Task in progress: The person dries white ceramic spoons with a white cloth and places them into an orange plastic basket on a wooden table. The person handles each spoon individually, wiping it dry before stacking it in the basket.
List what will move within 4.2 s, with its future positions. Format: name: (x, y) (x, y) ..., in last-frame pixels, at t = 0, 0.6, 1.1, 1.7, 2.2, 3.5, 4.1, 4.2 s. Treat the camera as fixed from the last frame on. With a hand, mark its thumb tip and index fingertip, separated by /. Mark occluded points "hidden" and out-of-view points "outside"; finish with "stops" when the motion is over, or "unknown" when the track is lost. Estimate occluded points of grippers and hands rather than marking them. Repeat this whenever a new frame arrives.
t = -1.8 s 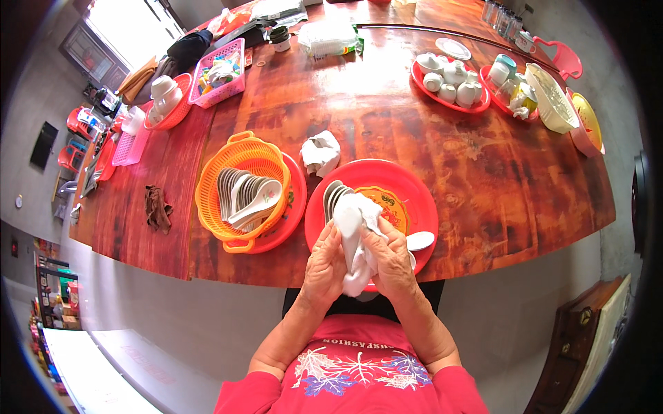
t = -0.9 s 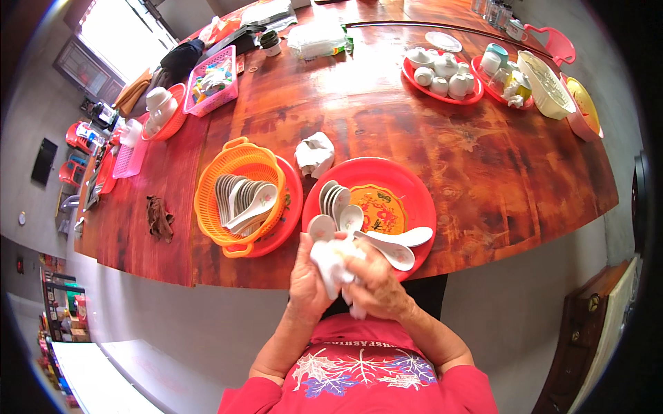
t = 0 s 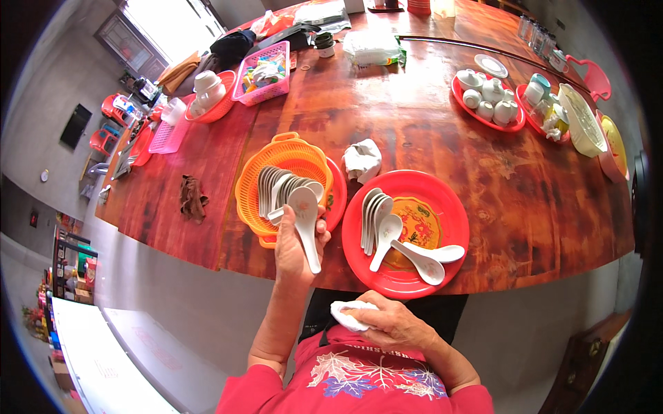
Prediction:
white drying cloth: (351, 315) (368, 310) (371, 309) (425, 309) (446, 307) stops
white ceramic spoon: (306, 220) (292, 192) (303, 195) (299, 199) stops
white ceramic spoon: (423, 265) (423, 265) (423, 265) (423, 265) (423, 265) (388, 232) (398, 221) (402, 215)
white ceramic spoon: (386, 237) (386, 237) (386, 237) (396, 223) (402, 224) (408, 241) stops
left hand: (282, 208)/(306, 201) (287, 192)/(291, 181) (307, 199)/(296, 190) (389, 252)/(394, 236) (395, 253)/(394, 241) (367, 242)/(360, 246) (364, 237)/(365, 239) (372, 236)/(372, 235)
right hand: (360, 330)/(344, 311) (373, 325)/(362, 306) (378, 327)/(365, 305) (423, 327)/(419, 301) (442, 319)/(441, 297) (444, 311)/(442, 294) stops

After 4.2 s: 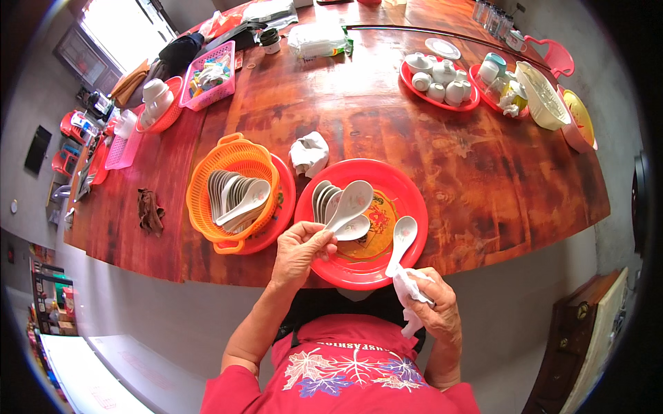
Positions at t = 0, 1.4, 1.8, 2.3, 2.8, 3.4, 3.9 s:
white drying cloth: (412, 291) (424, 273) (377, 212) (362, 231) (382, 219) (352, 261) (372, 225)
white ceramic spoon: (350, 206) (325, 198) (363, 238) (369, 211) (363, 231) (358, 226) (361, 243)
left hand: (325, 230)/(325, 229) (317, 228)/(316, 215) (358, 253)/(361, 242) (356, 257)/(357, 239) (361, 256)/(366, 246) (336, 237)/(347, 236) (364, 255)/(364, 244)
right hand: (409, 299)/(406, 278) (417, 277)/(420, 255) (375, 234)/(376, 210) (365, 249)/(360, 229) (381, 221)/(378, 198) (358, 274)/(351, 255) (370, 234)/(365, 216)

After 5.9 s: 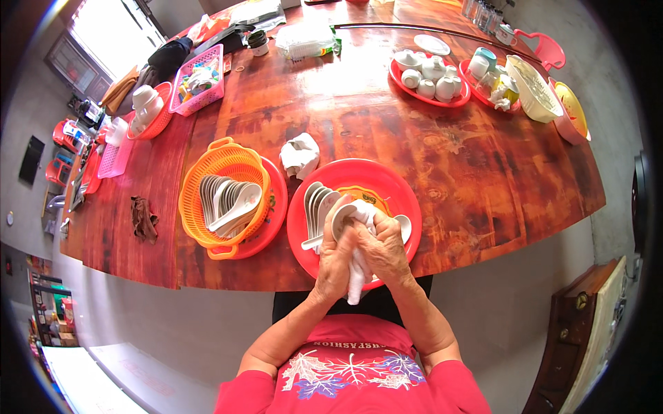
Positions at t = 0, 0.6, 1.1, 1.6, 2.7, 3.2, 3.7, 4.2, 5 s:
white drying cloth: (360, 238) (361, 248) (344, 273) (349, 217) (362, 231) (360, 238) (358, 227) (343, 251) (360, 228)
white ceramic spoon: (343, 220) (328, 232) (330, 233) (349, 266) (351, 274) (350, 281) (348, 275) (330, 234) (331, 231)
left hand: (344, 226)/(347, 200) (310, 218)/(329, 205) (301, 216)/(330, 207) (327, 227)/(346, 214) (338, 234)/(351, 223) (339, 233)/(364, 230) (335, 230)/(353, 227) (319, 230)/(343, 216) (340, 235)/(353, 217)
right hand: (350, 222)/(345, 212) (355, 250)/(360, 230) (343, 284)/(346, 270) (351, 235)/(352, 211) (353, 243)/(365, 228) (361, 245)/(362, 224) (356, 228)/(357, 216) (342, 264)/(346, 244) (354, 230)/(358, 213)

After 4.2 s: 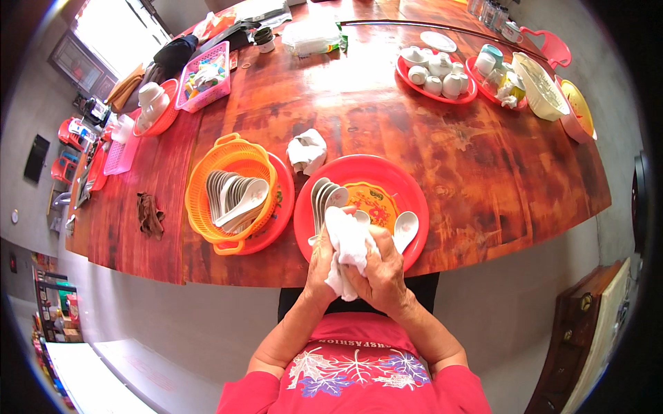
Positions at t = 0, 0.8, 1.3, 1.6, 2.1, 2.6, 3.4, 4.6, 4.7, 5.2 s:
white drying cloth: (349, 246) (366, 223) (354, 259) (369, 244) (415, 217) (346, 235) (372, 236) (381, 221) (398, 209) (366, 240)
white ceramic spoon: (337, 230) (338, 227) (338, 226) (340, 234) (315, 224) (319, 227) (327, 219) (365, 245) (364, 241) (349, 253)
left hand: (325, 225)/(350, 212) (346, 231)/(360, 213) (322, 210)/(323, 211) (343, 231)/(341, 217) (293, 213)/(301, 222) (317, 220)/(324, 230) (337, 227)/(342, 222) (361, 257)/(365, 273) (355, 256)/(360, 269) (349, 264)/(341, 258)
right hand: (349, 260)/(352, 240) (361, 226)/(364, 208) (341, 254)/(346, 235) (359, 249)/(363, 241) (407, 215)/(407, 206) (364, 245)/(346, 229) (362, 237)/(355, 219) (376, 227)/(377, 208) (389, 212)/(392, 198) (369, 254)/(365, 235)

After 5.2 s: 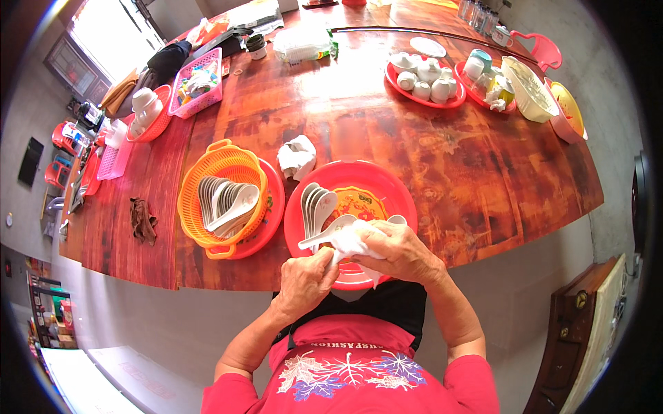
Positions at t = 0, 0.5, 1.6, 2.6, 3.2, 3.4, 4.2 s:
white drying cloth: (354, 242) (369, 255) (401, 268) (445, 266) (439, 267) (440, 266) (432, 250)
white ceramic spoon: (338, 256) (342, 264) (239, 203) stops
white ceramic spoon: (397, 221) (397, 221) (397, 221) (397, 241) (342, 215) stops
left hand: (338, 267)/(330, 261) (330, 273)/(329, 258) (228, 206)/(217, 201) (380, 256)/(379, 259) (314, 233)/(309, 228) (313, 237)/(309, 227) (320, 239)/(316, 214)
right hand: (357, 256)/(353, 237) (364, 250)/(354, 246) (402, 262)/(391, 256) (453, 260)/(439, 251) (446, 261)/(434, 254) (447, 261)/(434, 253) (430, 246)/(430, 227)

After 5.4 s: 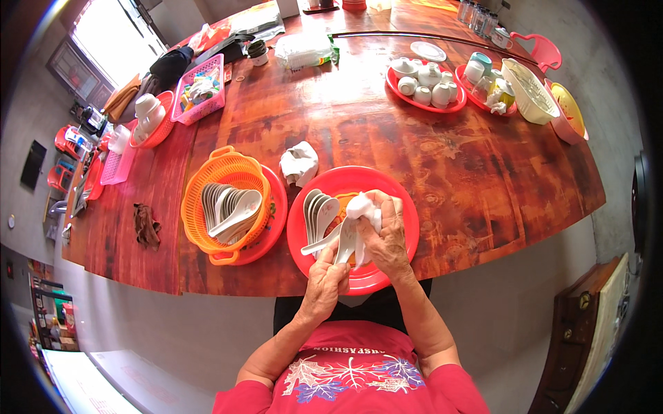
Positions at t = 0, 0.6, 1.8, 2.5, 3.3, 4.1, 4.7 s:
white drying cloth: (364, 215) (370, 225) (360, 253) (367, 228) (331, 220) (335, 243) (334, 255)
white ceramic spoon: (347, 240) (351, 244) (360, 227) (347, 229) (317, 211) (319, 222) (321, 230)
left hand: (346, 265)/(346, 235) (346, 268)/(352, 240) (354, 264)/(340, 229) (349, 238)/(352, 220) (307, 226)/(344, 215) (312, 239)/(341, 233) (294, 220)/(317, 200)
right hand: (359, 218)/(369, 193) (370, 229)/(376, 206) (357, 238)/(348, 230) (352, 237)/(348, 229) (323, 234)/(328, 208) (336, 245)/(336, 221) (327, 261)/(329, 243)

